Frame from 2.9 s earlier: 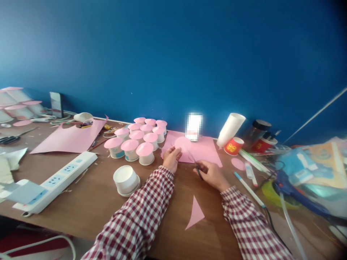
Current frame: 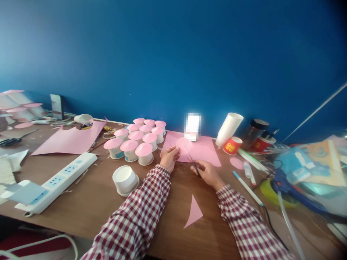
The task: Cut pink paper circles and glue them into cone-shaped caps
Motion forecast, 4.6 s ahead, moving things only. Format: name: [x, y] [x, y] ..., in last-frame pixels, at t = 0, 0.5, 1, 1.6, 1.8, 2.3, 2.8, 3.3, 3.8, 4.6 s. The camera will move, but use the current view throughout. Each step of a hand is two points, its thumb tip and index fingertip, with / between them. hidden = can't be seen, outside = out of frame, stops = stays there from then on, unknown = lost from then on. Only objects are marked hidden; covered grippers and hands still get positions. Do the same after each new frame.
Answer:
dark-handled scissors: [194, 163] [193, 163] [193, 163] [206, 157] [208, 157] [208, 157] [204, 159] [196, 164] stops
pink paper circle: [184, 146] [184, 146] [183, 146] [187, 151] [190, 153] [190, 153] [190, 153] hidden hidden hidden
pink paper circle: hidden hidden hidden hidden hidden [176, 142] [178, 145] [182, 145] [184, 146] [184, 146]
left hand: [179, 148]/[177, 147] [179, 148]/[178, 147] [179, 148]/[177, 147] [182, 150]/[183, 146] [178, 151]/[180, 148] [174, 154]/[169, 150] [176, 145]/[173, 145] [177, 146]/[174, 145] [180, 147]/[177, 147] [180, 147]/[178, 147]
right hand: [191, 168]/[191, 166] [191, 168]/[190, 166] [191, 168]/[190, 165] [203, 157]/[201, 158] [205, 156]/[202, 157] [205, 156]/[202, 157] [200, 160]/[198, 157] [194, 170]/[193, 167] [193, 170]/[192, 166] [193, 169]/[191, 164]

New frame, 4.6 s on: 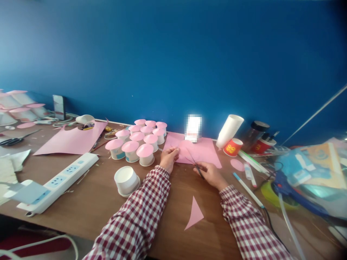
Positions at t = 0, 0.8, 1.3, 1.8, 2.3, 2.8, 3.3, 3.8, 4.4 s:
dark-handled scissors: [196, 165] [211, 158] [210, 159] [209, 160] [202, 163] [196, 166] stops
pink paper circle: [185, 147] [191, 153] [192, 154] [192, 154] [192, 154] hidden hidden hidden hidden
pink paper circle: hidden hidden [177, 144] [177, 144] [179, 148] [181, 147] [186, 148] stops
left hand: [181, 148]/[178, 149] [184, 152]/[183, 149] [175, 156]/[169, 150] [171, 154]/[172, 147] [175, 147]/[173, 148] [177, 149]/[174, 148] [181, 150]/[177, 149] stops
right hand: [194, 170]/[192, 165] [207, 157]/[204, 157] [206, 157]/[203, 159] [206, 158]/[203, 159] [198, 165]/[198, 161] [193, 172]/[192, 170] [194, 171]/[192, 168] stops

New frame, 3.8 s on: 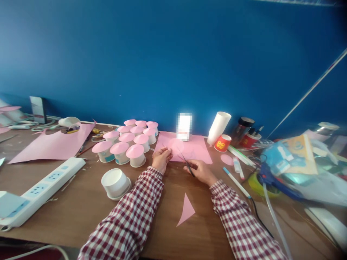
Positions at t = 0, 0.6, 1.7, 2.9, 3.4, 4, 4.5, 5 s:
dark-handled scissors: [187, 164] [187, 163] [187, 163] [200, 156] stops
pink paper circle: [176, 147] [177, 147] [176, 147] [185, 153] stops
left hand: [171, 149]/[168, 148] [172, 149]/[169, 149] [171, 149]/[168, 149] [173, 147]/[169, 146] [173, 152]/[165, 149] [173, 156]/[164, 150] [167, 156]/[166, 148] [171, 162]/[164, 154]
right hand: [185, 169]/[183, 167] [184, 168]/[183, 165] [185, 169]/[183, 164] [197, 157]/[195, 156] stops

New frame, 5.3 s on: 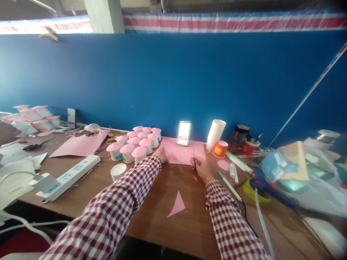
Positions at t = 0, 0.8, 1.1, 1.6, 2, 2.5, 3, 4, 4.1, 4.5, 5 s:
dark-handled scissors: [194, 159] [192, 159] [190, 161] [186, 160] [183, 162] [183, 163] [183, 163] [183, 164] [184, 164] [198, 157] [198, 158]
pink paper circle: [170, 151] [173, 149] [171, 148] [172, 146] [173, 147] [176, 149] [176, 149] [175, 149] [175, 149] [174, 149] [179, 156]
left hand: [167, 163]/[166, 155] [173, 151]/[170, 151] [170, 151]/[168, 151] [170, 150]/[168, 151] [169, 148]/[168, 150] [172, 149]/[170, 152] [172, 150]/[171, 153] [171, 150]/[169, 152] [170, 150]/[169, 152] [170, 150]/[170, 151] [176, 155]/[175, 151]
right hand: [190, 160]/[190, 160] [188, 161]/[189, 159] [186, 162]/[186, 157] [183, 164]/[183, 160] [180, 166]/[180, 165] [180, 167]/[179, 166] [180, 166]/[180, 165] [181, 170]/[182, 167] [183, 171]/[186, 167] [196, 161]/[201, 165] [197, 161]/[200, 165]

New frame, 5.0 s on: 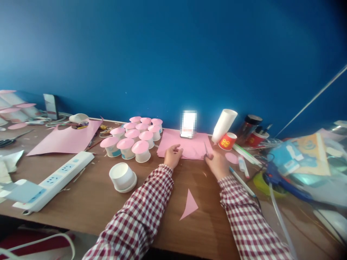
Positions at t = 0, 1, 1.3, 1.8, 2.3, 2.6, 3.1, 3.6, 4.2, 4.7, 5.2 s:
dark-handled scissors: [207, 152] [196, 147] [212, 150] [210, 148] stops
triangular pink paper scrap: [190, 206] [190, 206] [190, 206] [185, 215] hidden hidden hidden hidden hidden hidden hidden
left hand: [184, 149]/[181, 145] [191, 153]/[191, 151] [185, 148]/[185, 149] [179, 146]/[182, 148] [173, 145]/[179, 147] [170, 147]/[176, 148] [171, 146]/[177, 148] [167, 145]/[174, 147] [169, 144]/[175, 147] stops
right hand: [205, 156]/[209, 159] [200, 154]/[200, 151] [211, 154]/[213, 153] [185, 209]/[178, 194] [225, 210]/[217, 201] [205, 178]/[198, 178] [208, 177]/[201, 174] [201, 181]/[191, 176] [183, 161]/[181, 164] [218, 223]/[208, 226] outside

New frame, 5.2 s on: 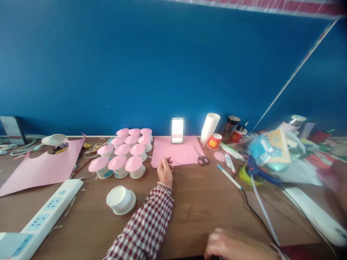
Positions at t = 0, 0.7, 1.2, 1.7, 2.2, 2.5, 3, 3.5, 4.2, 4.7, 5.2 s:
pink paper circle: [182, 157] [183, 156] [184, 158] [183, 157] [190, 159] [190, 159] [190, 159] [189, 158] [189, 167] [187, 166] [186, 167]
left hand: [164, 158]/[170, 158] [176, 159]/[173, 153] [177, 160]/[174, 154] [177, 160]/[173, 154] [178, 160]/[174, 154] [178, 160]/[174, 154] [178, 160]/[174, 154] [177, 160]/[175, 155] [186, 166]/[184, 162] [183, 173]/[182, 171] [184, 171]/[182, 171]
right hand: outside [181, 161]/[182, 151] [183, 161]/[185, 154] [178, 160]/[179, 156] [197, 170]/[196, 164] [214, 164]/[213, 159] [204, 165]/[203, 161] [192, 163]/[190, 165] [195, 171]/[194, 170] [192, 174]/[192, 176] [190, 172]/[190, 171]

